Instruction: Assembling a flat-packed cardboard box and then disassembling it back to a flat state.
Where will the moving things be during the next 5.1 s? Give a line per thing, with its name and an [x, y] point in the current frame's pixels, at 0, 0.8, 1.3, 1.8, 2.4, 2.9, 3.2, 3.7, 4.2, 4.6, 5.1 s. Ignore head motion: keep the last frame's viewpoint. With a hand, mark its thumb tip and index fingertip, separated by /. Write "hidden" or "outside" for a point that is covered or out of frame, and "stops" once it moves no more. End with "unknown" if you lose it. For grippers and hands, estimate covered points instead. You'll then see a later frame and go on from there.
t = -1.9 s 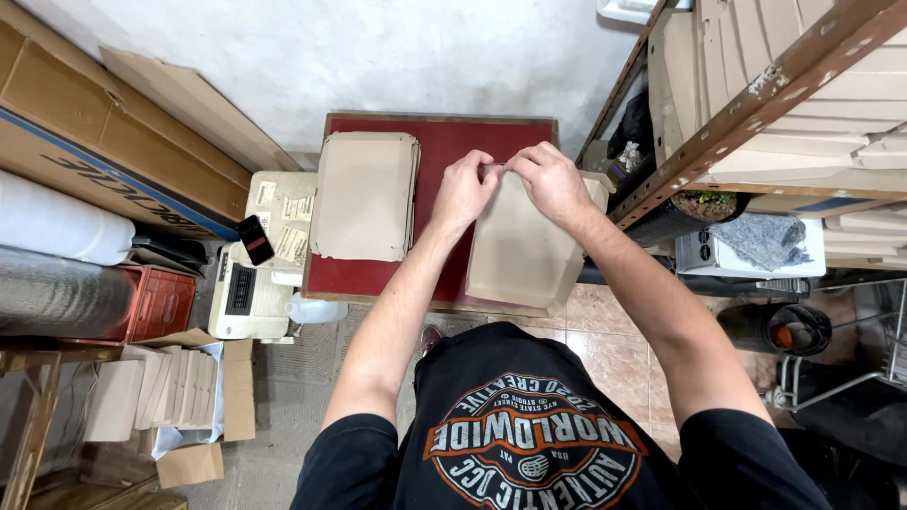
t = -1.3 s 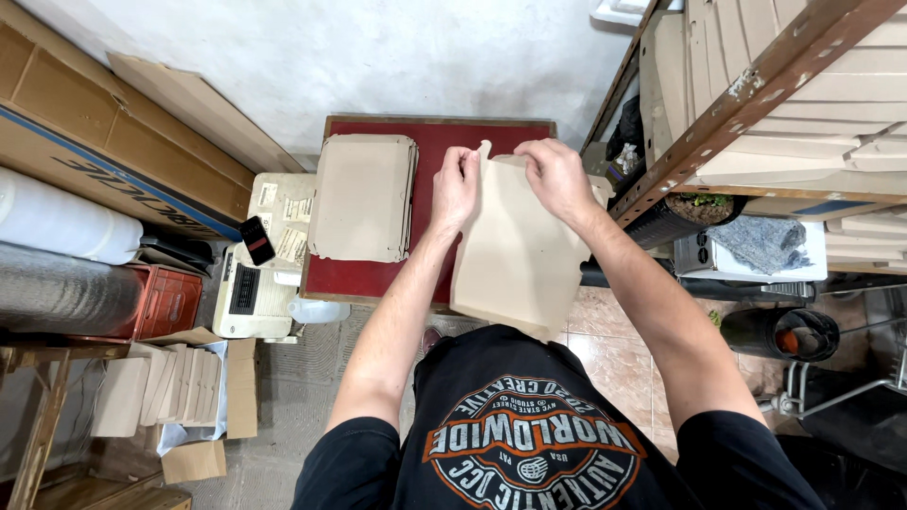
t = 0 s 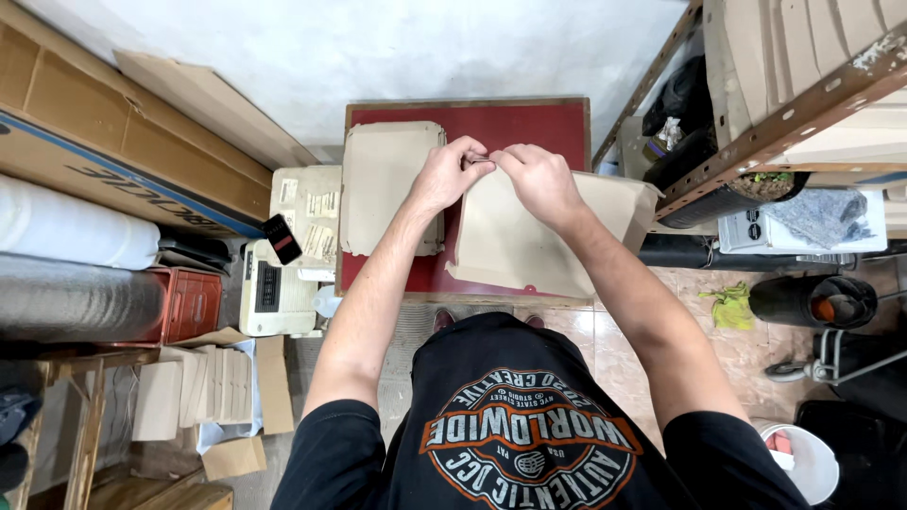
tan cardboard box tray: [546, 231] [543, 220] [536, 141] [507, 128] [459, 189] [394, 182] [391, 185] [386, 183] [389, 182] [400, 180] [400, 180]
left hand: [490, 170]/[485, 155] [490, 124]/[487, 135] [472, 116]/[490, 145] [435, 138]/[427, 133] [418, 229]/[419, 221] [361, 207]/[352, 210] [359, 218]/[341, 200] [415, 201]/[417, 177] [413, 190]/[415, 172] [545, 226]/[544, 223] [774, 346]/[761, 322]
right hand: [503, 165]/[496, 162] [518, 138]/[512, 143] [543, 132]/[531, 134] [552, 192]/[555, 191] [513, 205]/[510, 184] [446, 208]/[448, 191] [436, 220]/[438, 195] [434, 242]/[430, 216] [463, 253]/[461, 252] [558, 258]/[550, 250] [803, 351]/[780, 362]

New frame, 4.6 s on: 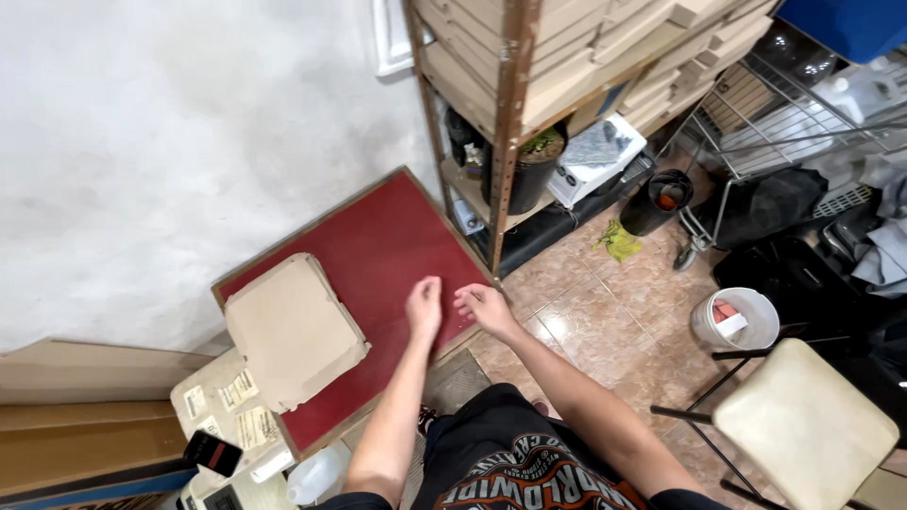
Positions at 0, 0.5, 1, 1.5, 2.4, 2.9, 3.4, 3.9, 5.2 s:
tan cardboard box lid: hidden hidden hidden hidden outside outside outside outside [778, 23]
left hand: [438, 278]/[437, 277] [637, 251]/[619, 242] [761, 179]/[732, 159] [791, 19]/outside outside outside outside outside [733, 52]/[696, 42]
right hand: [463, 294]/[454, 293] [651, 241]/[647, 258] [747, 166]/[737, 157] [735, 66]/[731, 61] outside outside outside outside outside

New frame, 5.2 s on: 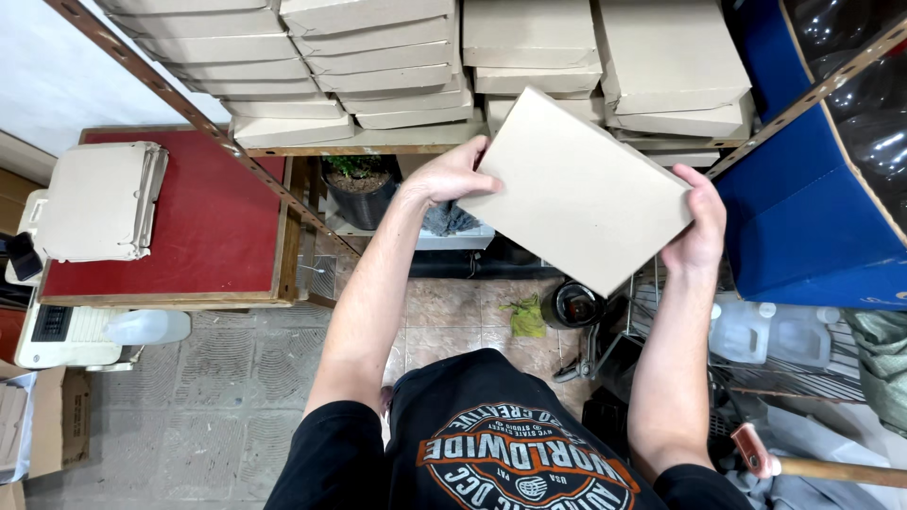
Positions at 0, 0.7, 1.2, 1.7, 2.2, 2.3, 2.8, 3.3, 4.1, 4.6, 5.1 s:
tan cardboard box lid: [578, 191] [327, 212] [222, 306] [193, 282] [132, 239] [143, 231] [199, 202] [214, 199] [227, 201] [222, 200] [215, 200]
left hand: [504, 191]/[498, 160] [256, 237]/[251, 233] [187, 344]/[161, 321] [169, 328]/[156, 310] [92, 274]/[82, 268] [105, 261]/[96, 258] [161, 215]/[160, 217] [174, 203]/[176, 205] [189, 200]/[191, 204] [178, 199]/[181, 201] [171, 196]/[173, 200]
right hand: [696, 185]/[681, 164] [404, 236]/[413, 215] [261, 305]/[245, 280] [227, 272]/[242, 245] [160, 230]/[183, 221] [168, 220]/[190, 211] [221, 195]/[245, 193] [237, 196]/[264, 200] [249, 198]/[275, 208] [250, 199]/[273, 204] [244, 200]/[268, 203]

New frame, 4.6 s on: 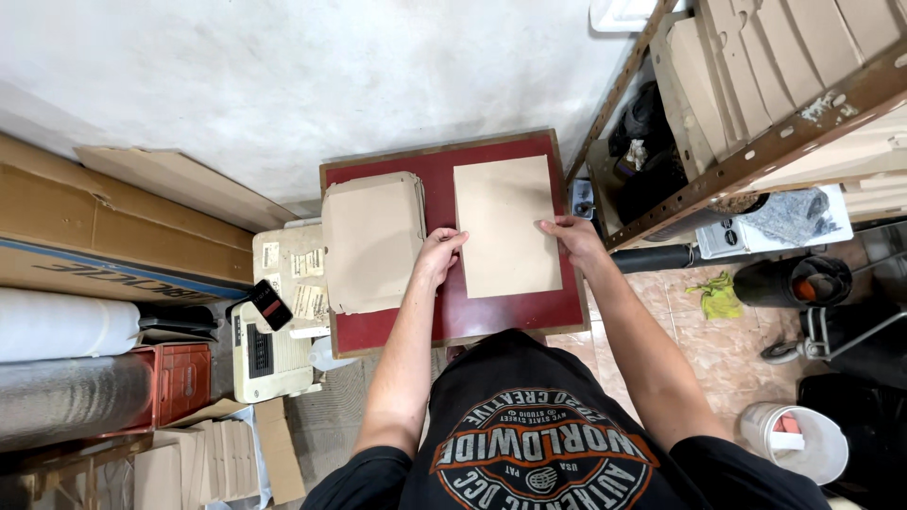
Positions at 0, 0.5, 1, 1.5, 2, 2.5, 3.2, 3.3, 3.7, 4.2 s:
tan cardboard box lid: [507, 227] [507, 229] [508, 234] [512, 232] [497, 187] [501, 209] [507, 262] [509, 264] [503, 271] [514, 278]
tan cardboard box tray: hidden hidden hidden [456, 220] [507, 284] [476, 343] stops
left hand: [470, 233]/[461, 233] [472, 232]/[462, 234] [471, 232]/[462, 238] [470, 227]/[466, 235] [434, 178]/[456, 187] [448, 179]/[436, 157] [451, 183]/[459, 178] [456, 192]/[460, 185] [448, 207]/[441, 205] [445, 214]/[439, 218]
right hand: [542, 223]/[551, 223] [540, 225]/[553, 223] [534, 227]/[555, 225] [541, 220]/[551, 225] [530, 230]/[539, 214] [516, 280]/[509, 256] [477, 193]/[469, 193] [477, 194]/[469, 198] [471, 201]/[464, 203] [475, 212]/[470, 218]

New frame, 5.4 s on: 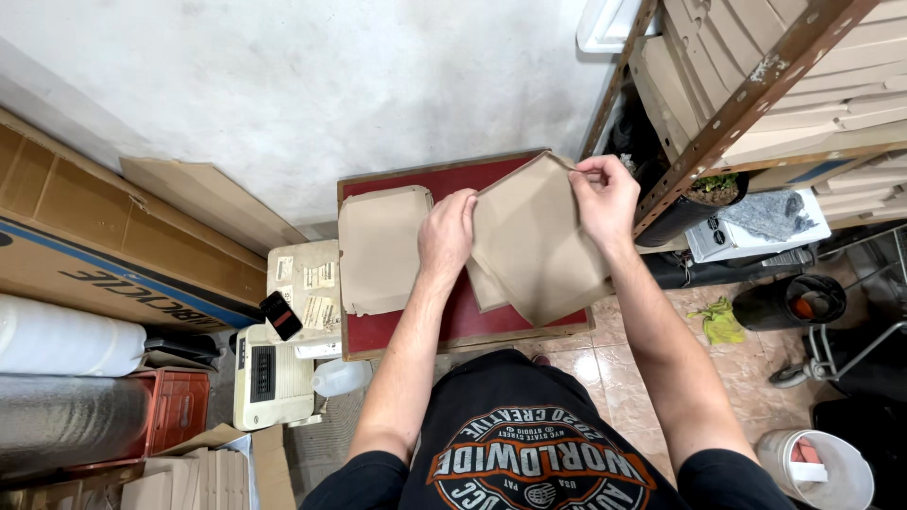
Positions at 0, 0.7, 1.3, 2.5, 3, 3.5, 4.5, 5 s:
tan cardboard box lid: [539, 238] [525, 255] [517, 253] [530, 213] [512, 227] [526, 219] [560, 244] [572, 254]
left hand: [473, 198]/[476, 195] [484, 174]/[485, 167] [489, 169]/[488, 167] [472, 176]/[470, 193] [496, 174]/[478, 187] [488, 174]/[478, 179] [502, 184]/[512, 177] [505, 175]/[511, 173]
right hand: [575, 174]/[578, 168] [517, 170]/[515, 158] [507, 168]/[501, 168] [588, 142]/[588, 130] [562, 172]/[580, 141] [544, 174]/[547, 173] [535, 180]/[523, 183] [542, 182]/[531, 187]

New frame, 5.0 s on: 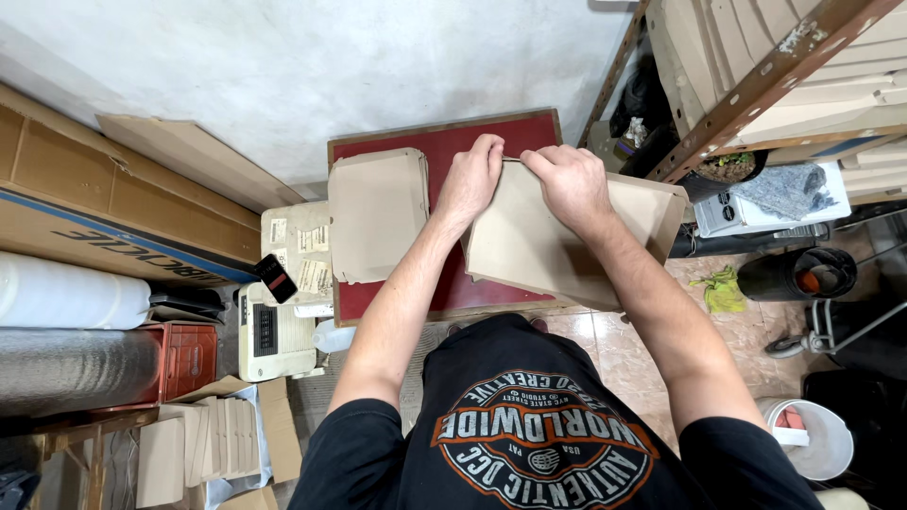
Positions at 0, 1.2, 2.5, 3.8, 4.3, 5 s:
tan cardboard box lid: [564, 235] [542, 201] [509, 233] [407, 177] [445, 193] [398, 227]
left hand: [497, 148]/[503, 146] [459, 169]/[458, 156] [464, 165]/[456, 162] [386, 184]/[357, 161] [411, 229]/[380, 191] [360, 238]/[346, 235]
right hand: [535, 158]/[524, 162] [599, 153]/[610, 136] [476, 161]/[472, 164] [431, 242]/[419, 243] [499, 188]/[498, 175] [442, 215]/[453, 203]

